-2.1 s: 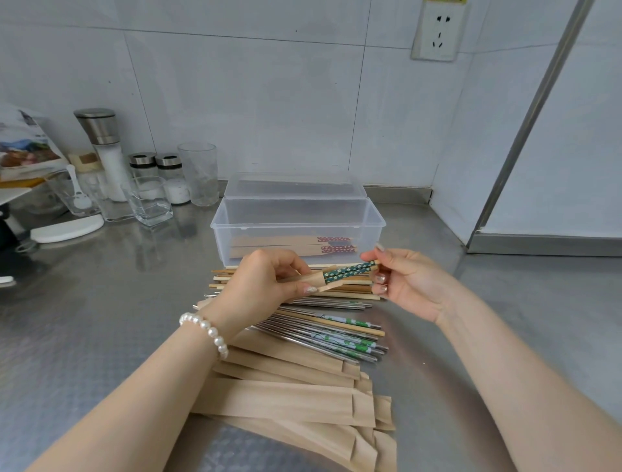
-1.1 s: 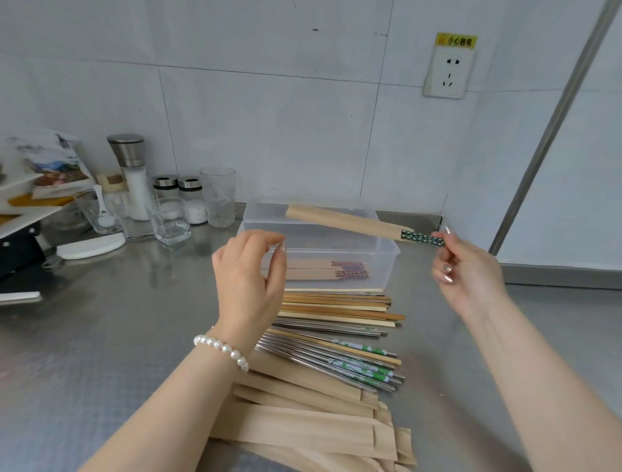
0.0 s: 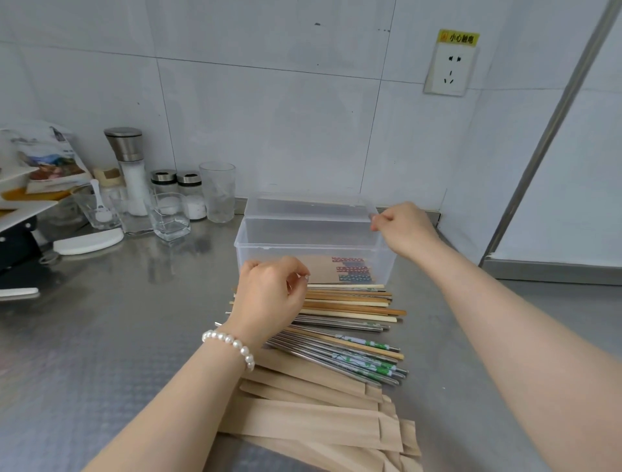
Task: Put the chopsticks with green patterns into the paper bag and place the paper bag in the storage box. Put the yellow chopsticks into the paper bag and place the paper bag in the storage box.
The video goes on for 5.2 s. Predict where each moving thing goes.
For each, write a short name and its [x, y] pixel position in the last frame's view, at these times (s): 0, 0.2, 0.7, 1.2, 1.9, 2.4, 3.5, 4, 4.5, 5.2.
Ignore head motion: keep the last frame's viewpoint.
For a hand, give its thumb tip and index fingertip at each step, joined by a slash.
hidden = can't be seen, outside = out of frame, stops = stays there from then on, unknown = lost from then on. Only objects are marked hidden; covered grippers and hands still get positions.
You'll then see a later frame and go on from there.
brown paper chopstick bag: hidden hidden hidden [352, 366] [351, 337] [347, 318] [299, 305] [283, 306] stops
yellow bamboo chopstick: hidden hidden hidden hidden hidden hidden hidden hidden [366, 303] [372, 277]
left hand: [303, 275]/[309, 277] [335, 313]/[326, 317] [354, 420]/[352, 373] [349, 393]/[346, 356] [347, 338]/[344, 335] [365, 332]/[363, 309] [353, 326]/[352, 297] [336, 314]/[331, 289] [335, 320]/[333, 294] [336, 320]/[334, 294]
right hand: [374, 213]/[377, 232] [367, 255]/[365, 265] [385, 332]/[391, 329] [394, 319]/[399, 317] [366, 342]/[367, 337] [362, 315]/[361, 313] [366, 306]/[365, 294] [384, 300]/[380, 296] [383, 300]/[376, 295] [423, 257]/[420, 265]

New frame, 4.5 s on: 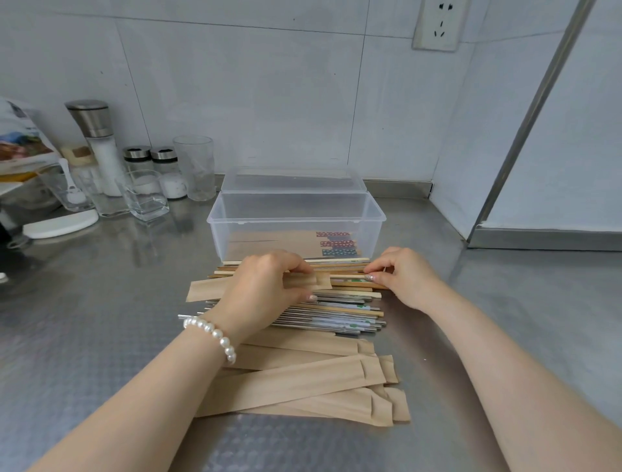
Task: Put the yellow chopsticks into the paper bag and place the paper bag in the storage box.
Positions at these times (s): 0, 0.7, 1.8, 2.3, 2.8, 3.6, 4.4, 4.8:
yellow bamboo chopstick: [350, 276] [354, 249] [368, 249] [348, 261] [345, 264] [343, 272] stops
yellow bamboo chopstick: hidden hidden hidden hidden hidden [343, 287] [352, 266] [368, 245]
left hand: [313, 294]/[312, 268] [314, 295]/[312, 268] [310, 281]/[306, 259] [311, 280]/[307, 258] [309, 283]/[305, 260] [309, 288]/[305, 262] stops
right hand: [367, 273]/[361, 268] [406, 226]/[403, 234] [431, 224]/[429, 231] [381, 247]/[384, 255] [379, 243]/[371, 254] [372, 289]/[373, 288] [385, 260]/[384, 261] [421, 226]/[422, 220]

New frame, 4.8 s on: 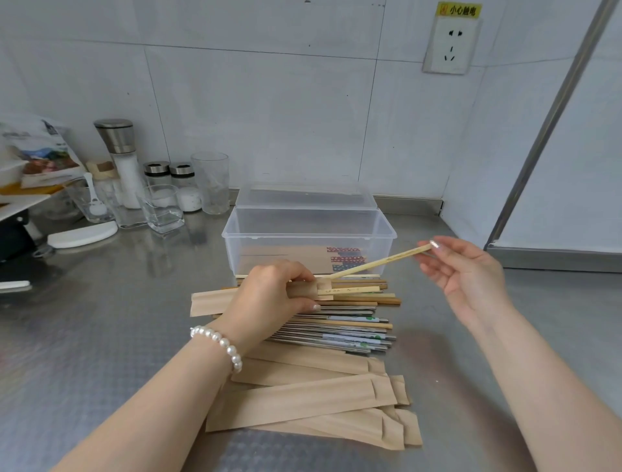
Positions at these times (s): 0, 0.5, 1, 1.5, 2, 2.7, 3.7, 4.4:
brown paper chopstick bag: [260, 297] [248, 296] [251, 301] [258, 305] [264, 306] [311, 230] [296, 231] [296, 254]
yellow bamboo chopstick: [350, 291] [339, 283] [342, 282] [349, 293] [353, 298] [394, 245] [346, 219] [345, 249]
yellow bamboo chopstick: [379, 262] [406, 252] [381, 266] [354, 285] [353, 291] [394, 240] [346, 216] [345, 246]
left hand: [319, 304]/[315, 279] [312, 296]/[306, 273] [313, 295]/[309, 275] [319, 302]/[316, 280] [325, 308]/[324, 281] [289, 235]/[281, 227] [261, 236]/[267, 243] [286, 254]/[287, 262]
right hand: [432, 245]/[433, 239] [489, 242]/[496, 236] [448, 249]/[449, 244] [388, 282]/[384, 277] [379, 294]/[375, 284] [423, 247]/[420, 243] [371, 219]/[371, 216] [387, 193]/[375, 201]

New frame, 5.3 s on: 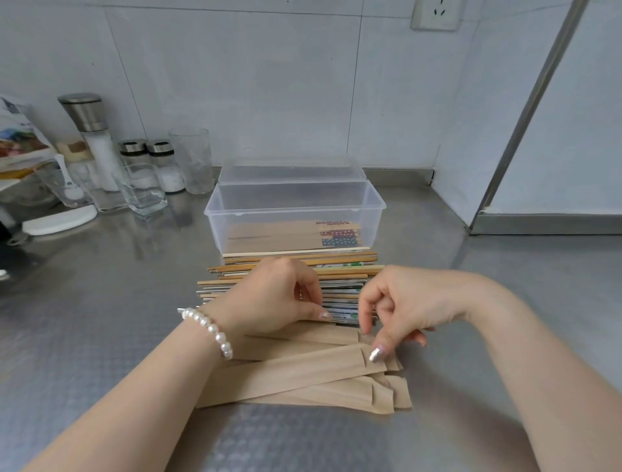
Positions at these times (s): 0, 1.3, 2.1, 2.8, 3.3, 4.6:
brown paper chopstick bag: [293, 374] [278, 279] [245, 265] [246, 267] [249, 267] [243, 263]
yellow bamboo chopstick: hidden hidden hidden [343, 282] [373, 238] [359, 240]
brown wooden chopstick: hidden hidden [340, 270] [323, 252] stops
left hand: [332, 314]/[320, 307] [341, 291]/[338, 269] [303, 268]/[302, 256] [307, 273]/[306, 259] [307, 275]/[307, 261] [301, 262]/[299, 245]
right hand: [371, 358]/[368, 337] [344, 279]/[358, 269] [369, 263]/[373, 264] [371, 287]/[379, 282] [422, 210]/[423, 212] [403, 228]/[393, 231]

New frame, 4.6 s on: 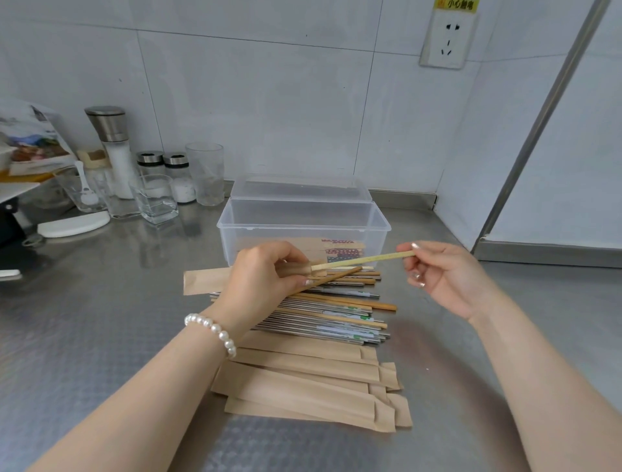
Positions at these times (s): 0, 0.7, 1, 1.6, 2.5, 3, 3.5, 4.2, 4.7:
yellow bamboo chopstick: [364, 260] [350, 276] [339, 269] [338, 265] [342, 275] [344, 280] [341, 274] [338, 272] [339, 265]
yellow bamboo chopstick: hidden hidden hidden hidden [345, 281] [362, 241] [361, 242] [393, 251] [377, 250]
brown wooden chopstick: [335, 277] [335, 277] [334, 277] [328, 296] [328, 296] [328, 296] [328, 296] hidden hidden
right hand: [407, 250]/[398, 253] [392, 247]/[379, 245] [368, 275]/[351, 264] [372, 271]/[359, 262] [366, 278]/[366, 281] [440, 225]/[434, 229] [432, 231]/[419, 226] [483, 225]/[470, 230] [449, 229]/[434, 231]

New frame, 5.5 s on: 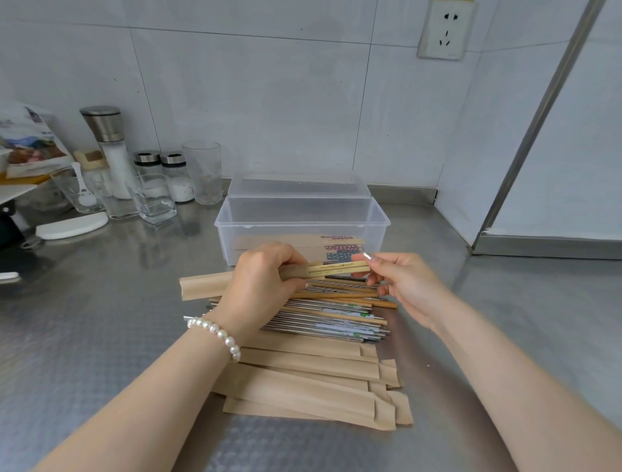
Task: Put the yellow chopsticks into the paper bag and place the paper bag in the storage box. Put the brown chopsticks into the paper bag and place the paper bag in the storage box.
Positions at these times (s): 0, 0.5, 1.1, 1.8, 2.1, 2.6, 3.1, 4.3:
brown paper chopstick bag: [251, 280] [252, 282] [306, 195] [289, 219] [286, 240] stops
yellow bamboo chopstick: [340, 271] [340, 271] [380, 195] [333, 209] [345, 240] stops
yellow bamboo chopstick: [340, 266] [340, 266] [380, 190] [333, 206] [345, 237] stops
brown paper chopstick bag: [306, 346] [306, 346] [306, 346] [306, 346] [306, 346] [306, 346] [316, 347] [337, 323]
left hand: [307, 280]/[306, 262] [308, 279]/[306, 262] [288, 241]/[294, 243] [292, 248]/[295, 249] [302, 258]/[305, 258] [339, 331]/[329, 307] [344, 324]/[326, 312] [323, 322]/[328, 326]
right hand: [363, 258]/[350, 257] [363, 258]/[347, 256] [405, 188]/[391, 190] [357, 199]/[356, 201] [361, 171]/[361, 174] [369, 301]/[374, 298] [367, 387]/[365, 356] [347, 327]/[350, 321]

